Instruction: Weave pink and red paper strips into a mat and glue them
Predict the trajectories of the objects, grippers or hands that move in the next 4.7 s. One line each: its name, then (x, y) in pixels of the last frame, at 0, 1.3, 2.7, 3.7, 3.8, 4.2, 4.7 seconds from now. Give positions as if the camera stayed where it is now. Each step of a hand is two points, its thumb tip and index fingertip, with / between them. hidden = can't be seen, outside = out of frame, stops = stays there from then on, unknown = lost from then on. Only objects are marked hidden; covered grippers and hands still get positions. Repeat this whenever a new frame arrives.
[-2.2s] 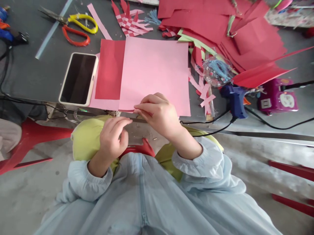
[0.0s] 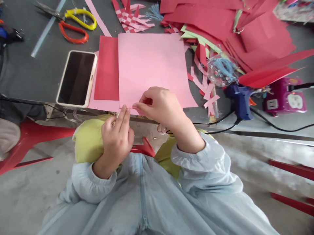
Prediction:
left hand: (127, 127)/(132, 108) (129, 126)/(127, 107) (131, 126)/(134, 111) (129, 126)/(126, 109) (129, 126)/(126, 109) (127, 125)/(124, 110) (129, 126)/(127, 109)

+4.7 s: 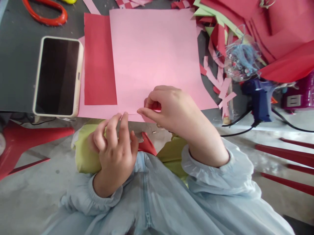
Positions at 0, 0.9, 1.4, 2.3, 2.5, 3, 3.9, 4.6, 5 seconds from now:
square pink paper sheet: (157, 61) (157, 61) (157, 60) (161, 58) (160, 58) (159, 59) (163, 60) (168, 66) (170, 61)
left hand: (131, 134)/(127, 115) (136, 133)/(138, 114) (137, 132)/(137, 114) (143, 133)/(143, 113) (142, 133)/(144, 112) (142, 132)/(143, 113) (144, 131)/(146, 113) (147, 110)/(142, 110) (148, 108)/(140, 110)
right hand: (141, 110)/(150, 114) (149, 109)/(153, 112) (166, 108)/(163, 111) (162, 104)/(161, 109) (162, 102)/(164, 108) (164, 103)/(166, 107) (164, 105)/(163, 110) (182, 109)/(179, 110) (192, 109)/(188, 111)

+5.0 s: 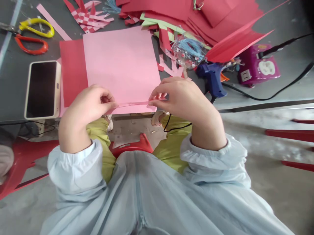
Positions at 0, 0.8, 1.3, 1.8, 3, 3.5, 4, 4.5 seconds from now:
left hand: (116, 105)/(112, 108) (114, 106)/(111, 107) (113, 106)/(111, 107) (139, 122)/(134, 106) (129, 125)/(116, 106) (127, 124)/(117, 106) (131, 124)/(114, 106) (126, 123)/(117, 108)
right hand: (151, 100)/(152, 103) (152, 96)/(152, 100) (147, 98)/(151, 101) (146, 98)/(151, 101) (133, 102)/(139, 106) stops

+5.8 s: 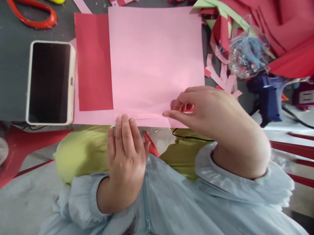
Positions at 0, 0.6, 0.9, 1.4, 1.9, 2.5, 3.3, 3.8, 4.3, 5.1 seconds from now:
square pink paper sheet: (157, 63) (158, 61) (159, 62) (161, 61) (162, 60) (163, 59) (159, 61) (155, 59) stops
left hand: (146, 140)/(135, 118) (154, 137)/(141, 113) (160, 136)/(150, 114) (170, 132)/(164, 116) (164, 132)/(164, 115) (163, 130)/(173, 113) (175, 140)/(163, 118) (164, 134)/(169, 117) (166, 135)/(172, 116) (165, 136)/(180, 117)
right hand: (168, 111)/(175, 117) (168, 109)/(174, 116) (168, 109)/(173, 114) (168, 107)/(172, 111) (190, 105)/(192, 112) (188, 105)/(192, 112) (183, 109)/(185, 115) (194, 109)/(190, 116) (191, 110)/(190, 117) (215, 98)/(210, 114)

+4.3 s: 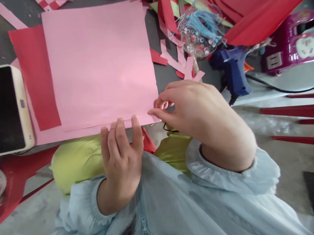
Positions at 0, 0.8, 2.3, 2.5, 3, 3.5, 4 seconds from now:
left hand: (140, 136)/(137, 118) (141, 136)/(145, 117) (141, 134)/(152, 115) (149, 135)/(151, 116) (152, 135)/(154, 116) (151, 136)/(154, 118) (141, 141)/(129, 122)
right hand: (154, 107)/(158, 113) (172, 91)/(175, 107) (158, 105)/(163, 110) (161, 101)/(167, 109) (172, 118)/(161, 119) (181, 132)/(159, 116) (179, 132)/(158, 116)

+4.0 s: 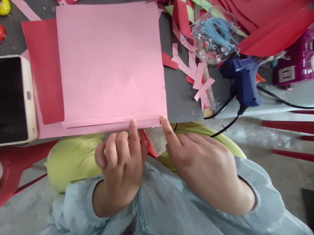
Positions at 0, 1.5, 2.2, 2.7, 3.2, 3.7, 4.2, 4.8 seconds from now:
square pink paper sheet: (112, 64) (105, 67) (100, 68) (97, 67) (103, 68) (100, 68) (99, 69) (111, 66)
left hand: (143, 143)/(134, 122) (97, 151)/(83, 130) (91, 147)/(82, 130) (78, 148)/(66, 130) (109, 146)/(98, 128) (90, 149)/(77, 129) (77, 148)/(66, 132) (136, 149)/(131, 129)
right hand: (184, 137)/(164, 119) (161, 134)/(160, 126) (154, 140)/(160, 123) (156, 140)/(162, 123) (156, 140)/(162, 123) (160, 138)/(163, 123) (165, 139)/(163, 123) (168, 140)/(162, 120)

